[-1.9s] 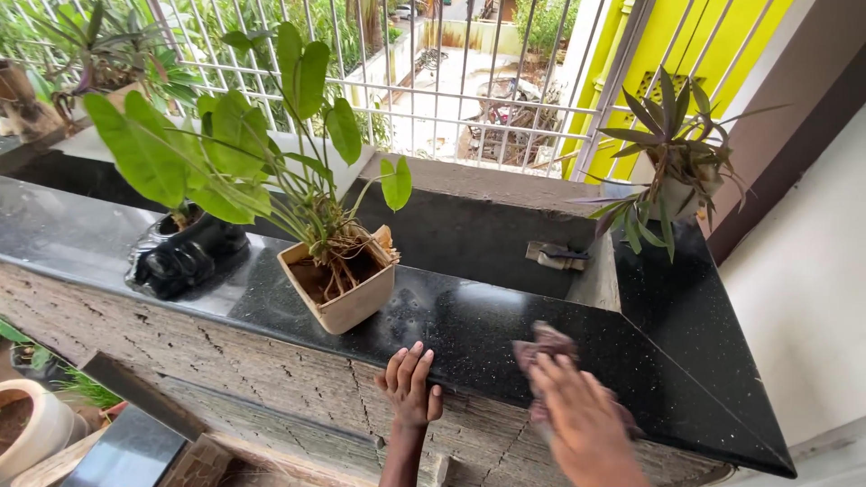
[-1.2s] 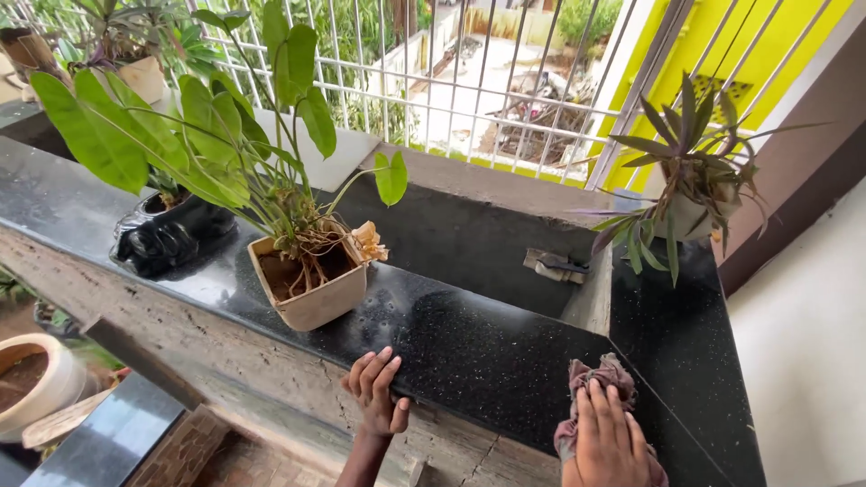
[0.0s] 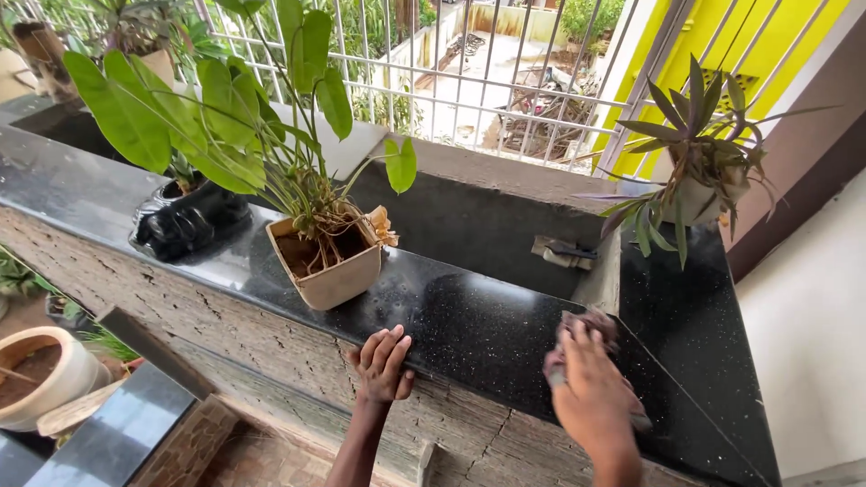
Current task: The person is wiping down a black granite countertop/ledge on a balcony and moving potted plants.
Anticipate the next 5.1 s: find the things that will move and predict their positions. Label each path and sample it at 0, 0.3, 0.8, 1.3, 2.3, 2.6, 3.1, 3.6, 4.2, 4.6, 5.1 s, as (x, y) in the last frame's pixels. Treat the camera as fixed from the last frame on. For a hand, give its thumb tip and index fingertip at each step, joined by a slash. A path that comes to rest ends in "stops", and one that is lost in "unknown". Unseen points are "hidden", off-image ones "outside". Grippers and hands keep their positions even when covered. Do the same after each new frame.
mauve cleaning rag: (590, 357) (465, 317) (606, 366) (459, 318) (522, 319) (532, 329) (564, 332) (448, 302) (490, 351) (505, 334) (451, 297)
left hand: (410, 367)/(407, 336) (410, 366)/(406, 337) (409, 365)/(403, 335) (409, 366)/(404, 336) (416, 354)/(412, 345) (452, 281)/(440, 276) (454, 283)/(444, 266) (445, 285)/(444, 256) (476, 344)/(473, 295) (525, 380)/(534, 330) (471, 314)/(449, 264)
right hand: (561, 364)/(565, 325) (441, 335)/(449, 294) (592, 390)/(583, 352) (435, 335)/(438, 304) (490, 332)/(502, 299) (508, 355)/(513, 316) (530, 343)/(543, 307) (425, 329)/(425, 289) (604, 388)/(604, 361) (564, 398)/(561, 359) (621, 384)/(629, 369)

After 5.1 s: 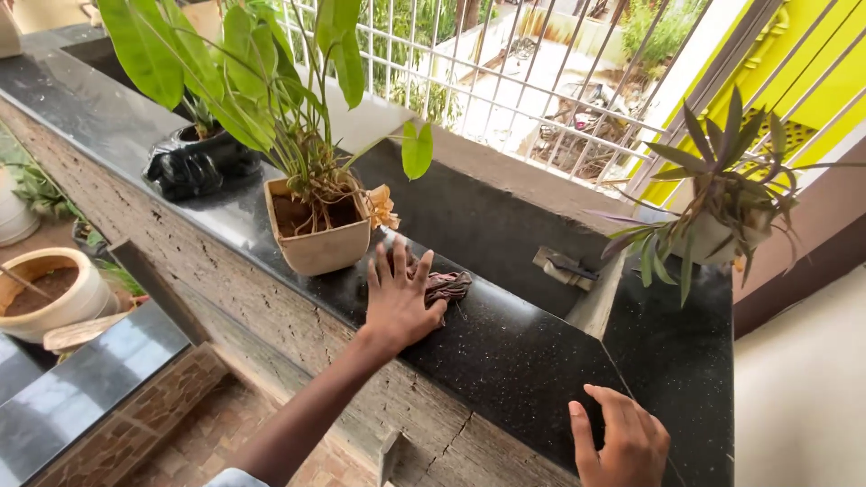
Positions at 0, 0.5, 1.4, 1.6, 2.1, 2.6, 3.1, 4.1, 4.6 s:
mauve cleaning rag: (428, 281) (511, 358) (518, 328) (489, 338) (456, 273) (545, 366) (403, 269) (396, 285) (591, 371)
left hand: (444, 303)/(433, 249) (504, 387)/(533, 355) (525, 365)/(538, 330) (491, 368)/(506, 334) (480, 286)/(466, 254) (536, 395)/(557, 359) (408, 285)/(408, 254) (416, 307)/(400, 271) (589, 408)/(599, 365)
right hand: (578, 405)/(591, 393) (581, 405)/(594, 395) (583, 411)/(597, 399) (579, 412)/(593, 399) (578, 412)/(595, 397) (586, 412)/(598, 401) (581, 411)/(595, 404) (582, 421)/(593, 413) (617, 430)/(633, 427)

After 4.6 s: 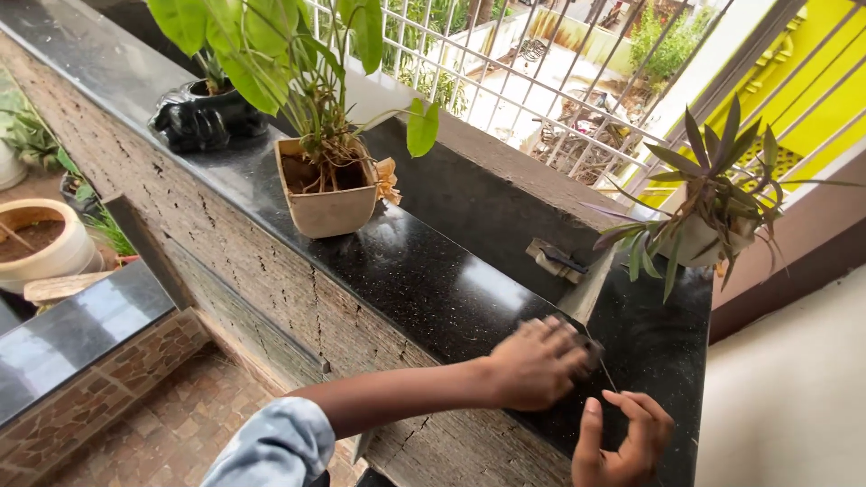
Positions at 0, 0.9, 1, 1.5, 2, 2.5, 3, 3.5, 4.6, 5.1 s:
mauve cleaning rag: (574, 349) (409, 245) (432, 262) (559, 384) (390, 255) (546, 398) (417, 264) (543, 384) (550, 397) (455, 283)
left hand: (569, 382)/(582, 345) (418, 265)/(416, 237) (445, 285)/(433, 253) (544, 408)/(558, 372) (400, 277)/(396, 257) (530, 406)/(546, 386) (417, 283)/(424, 266) (528, 407)/(555, 387) (519, 405)/(547, 395) (451, 300)/(462, 284)

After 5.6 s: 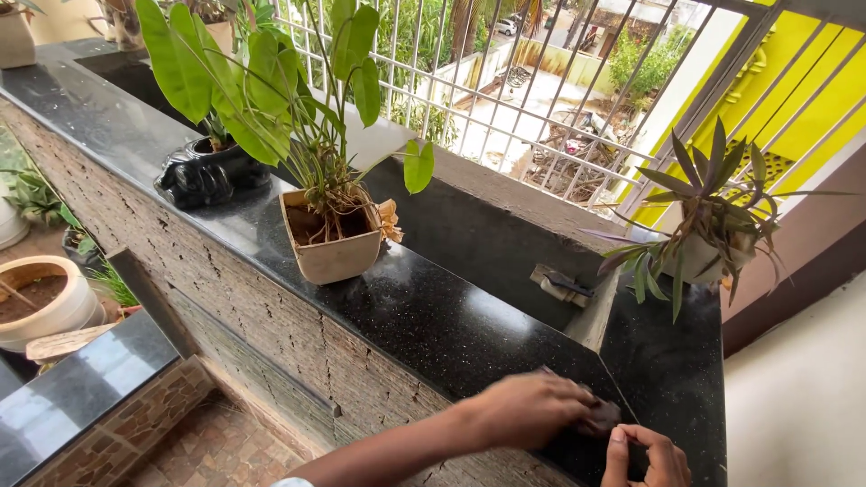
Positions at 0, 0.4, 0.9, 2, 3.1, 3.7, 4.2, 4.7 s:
mauve cleaning rag: (585, 409) (388, 278) (575, 431) (544, 383) (520, 321) (505, 369) (586, 425) (531, 333)
left hand: (556, 415)/(585, 405) (381, 296)/(385, 277) (575, 480)/(604, 438) (507, 388)/(543, 376) (503, 333)/(519, 320) (488, 387)/(514, 369) (572, 475)/(601, 464) (511, 348)/(533, 330)
right hand: (618, 432)/(626, 432) (601, 426)/(608, 426) (613, 431)/(616, 423) (594, 426)/(599, 421) (583, 416)/(596, 411) (586, 419)/(606, 412) (613, 425)/(621, 417) (600, 422)/(611, 418)

